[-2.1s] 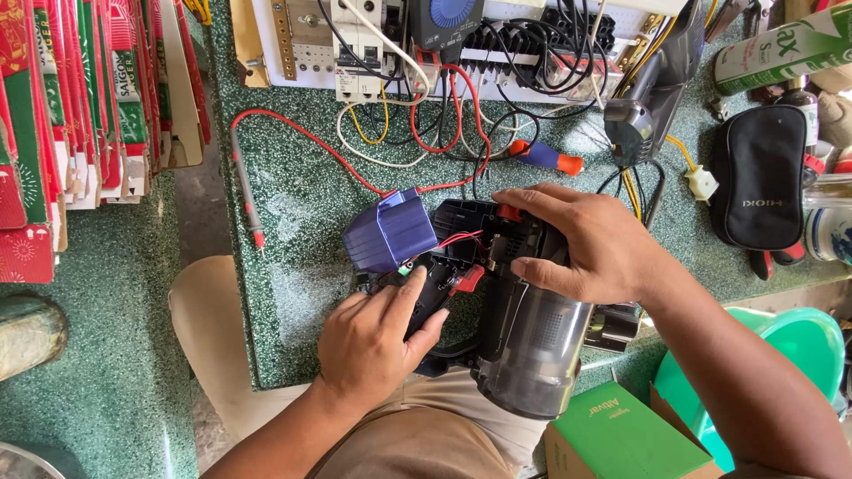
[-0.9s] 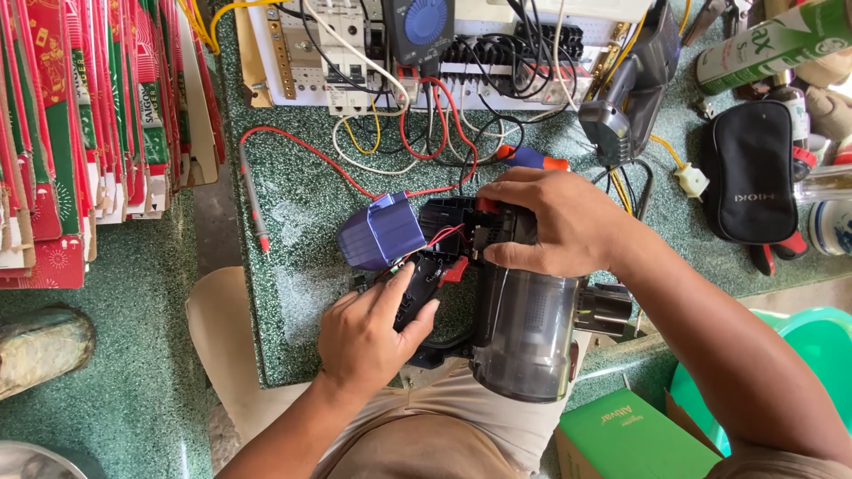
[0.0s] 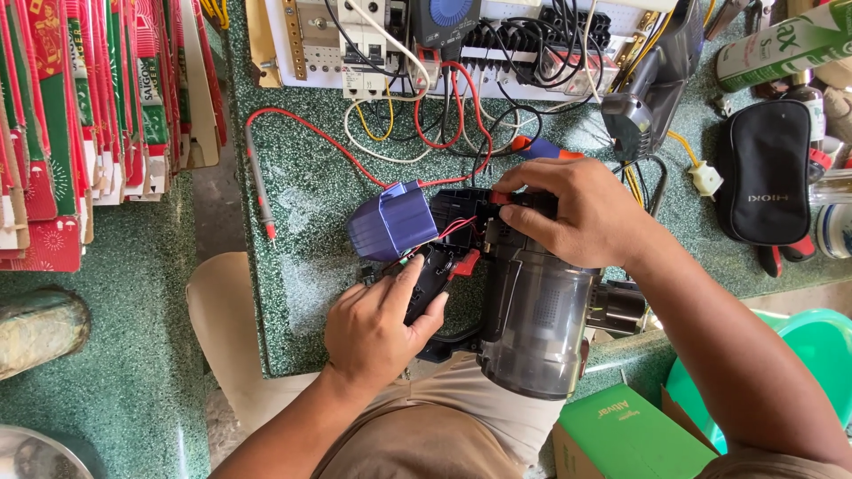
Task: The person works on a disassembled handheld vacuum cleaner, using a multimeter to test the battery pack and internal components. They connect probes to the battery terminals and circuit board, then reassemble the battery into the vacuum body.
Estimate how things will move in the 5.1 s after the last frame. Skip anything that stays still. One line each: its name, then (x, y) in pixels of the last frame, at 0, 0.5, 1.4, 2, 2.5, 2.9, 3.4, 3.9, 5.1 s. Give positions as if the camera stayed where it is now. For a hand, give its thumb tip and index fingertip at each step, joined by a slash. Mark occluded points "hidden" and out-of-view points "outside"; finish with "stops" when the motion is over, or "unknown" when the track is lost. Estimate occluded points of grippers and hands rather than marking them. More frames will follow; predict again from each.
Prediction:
gray handheld vacuum body: (515, 293) (516, 290) (521, 295) (521, 298) (517, 296) (527, 299) (545, 298) (545, 282) (537, 252)
left hand: (440, 294)/(419, 256) (440, 296)/(419, 257) (457, 319)/(474, 234) (457, 279)/(487, 179) (460, 290)/(493, 181) (453, 285)/(509, 189) (494, 251)/(547, 192) (492, 239)/(565, 149) (367, 321)/(308, 236)
right hand: (506, 209)/(491, 192) (505, 214)/(487, 193) (514, 209)/(494, 199) (528, 199)/(517, 175) (588, 363)/(606, 238) (585, 362)/(620, 239) (577, 359)/(642, 258) (584, 344)/(640, 225) (654, 317)/(687, 266)

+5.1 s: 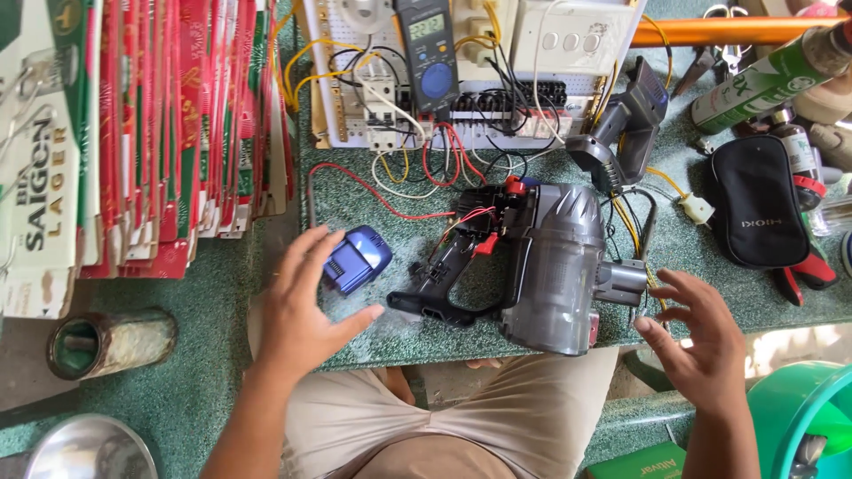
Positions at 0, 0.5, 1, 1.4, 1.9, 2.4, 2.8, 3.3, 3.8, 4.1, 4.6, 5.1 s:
blue battery pack: (355, 259) (374, 230) (391, 213) (405, 217) (378, 205) (375, 198) (389, 213) (387, 215) (399, 214) (415, 215) (424, 208) (426, 202)
left hand: (380, 307)/(339, 238) (381, 254)/(357, 213) (384, 215)/(372, 191) (381, 211)/(393, 199) (388, 237)/(384, 218) (380, 213)/(381, 212) (366, 202)/(370, 207) (399, 245)/(374, 166) (431, 249)/(382, 185) (430, 245)/(396, 199) (436, 241)/(402, 204) (431, 229)/(403, 189)
right hand: (640, 323)/(664, 274) (585, 349)/(601, 320) (451, 239)/(449, 220) (450, 225)/(455, 218) (449, 231)/(456, 219) (457, 235)/(463, 228) (458, 234)/(464, 228) (458, 222)/(462, 220) (461, 221)/(463, 214) (460, 224)/(463, 217) (461, 218)/(464, 201) (460, 215)/(468, 209)

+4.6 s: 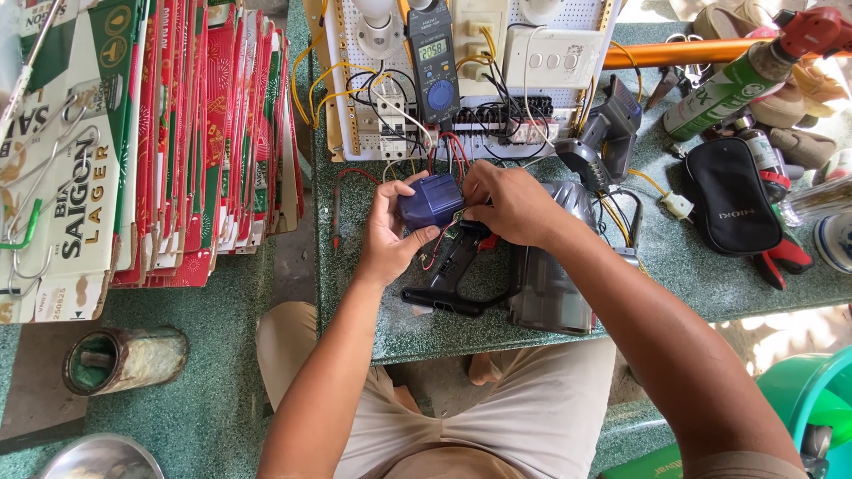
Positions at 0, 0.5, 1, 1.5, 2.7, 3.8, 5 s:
left hand: (443, 228)/(412, 196) (438, 220)/(411, 186) (437, 219)/(412, 185) (438, 216)/(410, 186) (438, 217)/(408, 191) (439, 233)/(419, 202) (452, 232)/(457, 209)
right hand: (465, 210)/(466, 194) (463, 209)/(470, 204) (461, 209)/(472, 203) (468, 201)/(473, 199) (545, 230)/(539, 207) (674, 356)/(669, 338) (641, 371)/(636, 359)

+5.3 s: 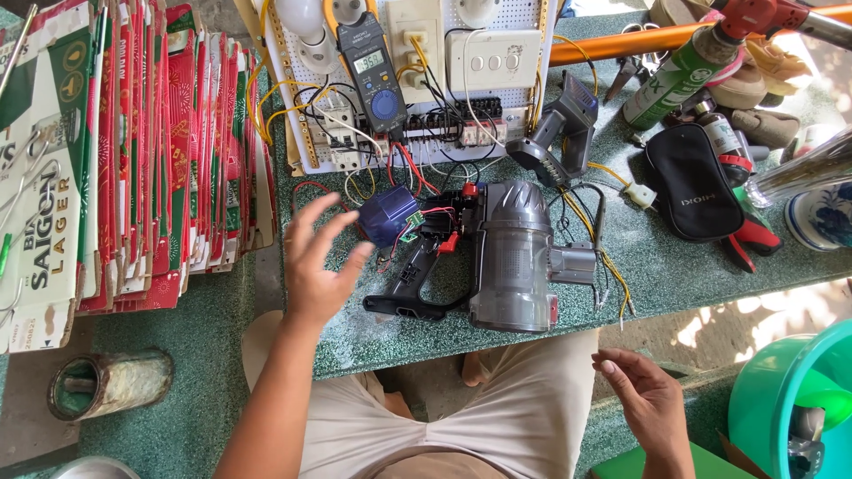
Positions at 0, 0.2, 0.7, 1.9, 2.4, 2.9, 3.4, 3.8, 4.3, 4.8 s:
gray handheld vacuum body: (491, 257) (491, 257) (491, 257) (491, 257) (491, 257) (491, 257) (491, 257) (491, 257) (491, 257) (498, 297)
blue battery pack: (389, 216) (389, 216) (389, 216) (389, 216) (397, 209) (399, 208) (399, 208) (397, 209) (386, 210) (398, 237)
red multimeter probe: (293, 213) (294, 233) (295, 227) (283, 280) stops
left hand: (368, 242)/(353, 213) (301, 234)/(292, 222) (301, 240)/(301, 227) (316, 300)/(289, 266) (405, 244)/(404, 230) (406, 239)/(410, 230) (407, 240)/(408, 228) (419, 248)/(409, 219) (395, 223)/(370, 194) (404, 250)/(385, 221)
right hand: (605, 368)/(599, 355) (600, 368)/(595, 354) (605, 374)/(599, 362) (626, 348)/(619, 333) (621, 369)/(615, 354) (613, 367)/(608, 353) (610, 368)/(605, 354) (606, 370)/(601, 354) (583, 273)/(597, 240) (590, 313)/(600, 281)

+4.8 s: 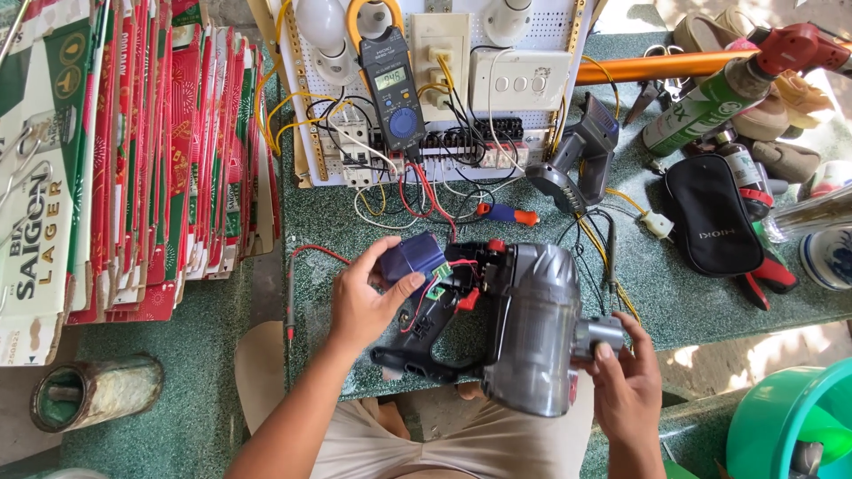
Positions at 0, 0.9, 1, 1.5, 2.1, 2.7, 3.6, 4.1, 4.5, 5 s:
gray handheld vacuum body: (510, 326) (489, 344) (488, 336) (496, 294) stops
blue battery pack: (410, 259) (382, 291) (381, 284) (396, 239) (394, 241) (394, 241) (392, 236) (398, 246) stops
black multimeter probe: (612, 253) (612, 253) (612, 253) (612, 253) (591, 245) (722, 147) (596, 231) (610, 244) (611, 244) (642, 248)
left hand: (418, 278)/(398, 243) (387, 310)/(365, 278) (385, 303)/(364, 273) (404, 249)/(380, 228) (401, 254)/(379, 231) (397, 254)/(382, 230) (394, 238)/(386, 215) (420, 287)/(406, 250) (412, 272)/(409, 264) (360, 277)/(348, 259)
right hand: (605, 349)/(616, 314) (581, 354)/(590, 314) (579, 344)/(586, 307) (587, 312)/(596, 280) (557, 256)/(552, 239) (727, 142)/(723, 157) (584, 253)/(601, 239) (612, 247)/(639, 228) (612, 246)/(639, 234) (631, 257)/(651, 260)

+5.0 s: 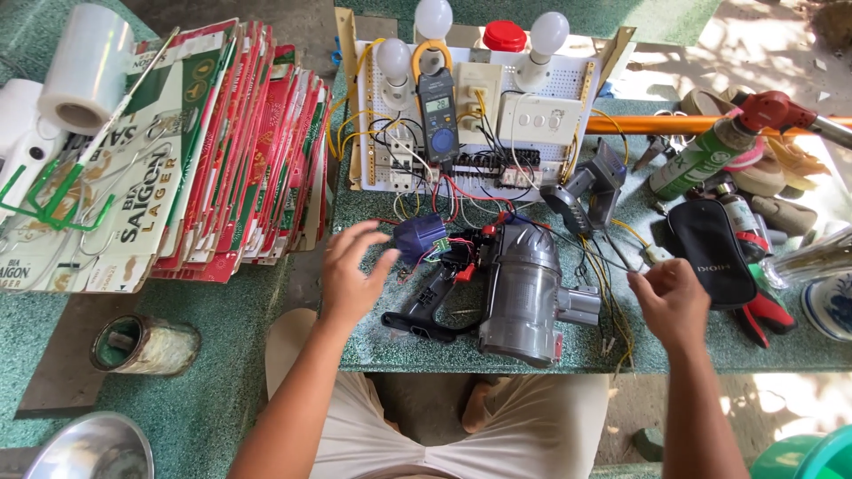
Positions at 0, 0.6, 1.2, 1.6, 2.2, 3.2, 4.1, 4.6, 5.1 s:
red multimeter probe: (355, 251) (354, 255) (366, 226) (412, 213) (416, 195) stops
black multimeter probe: (643, 273) (687, 325) (754, 313) (611, 284) (509, 234) (485, 246) stops
left hand: (395, 251)/(387, 238) (360, 268)/(361, 259) (369, 228)/(369, 224) (427, 224)/(417, 216) (422, 205)/(422, 206) (425, 208)/(425, 211) stops
right hand: (631, 276)/(649, 281) (705, 330)/(694, 319) (792, 296)/(835, 286) (604, 267)/(624, 227) (495, 225)/(483, 218) (473, 248)/(470, 238) stops

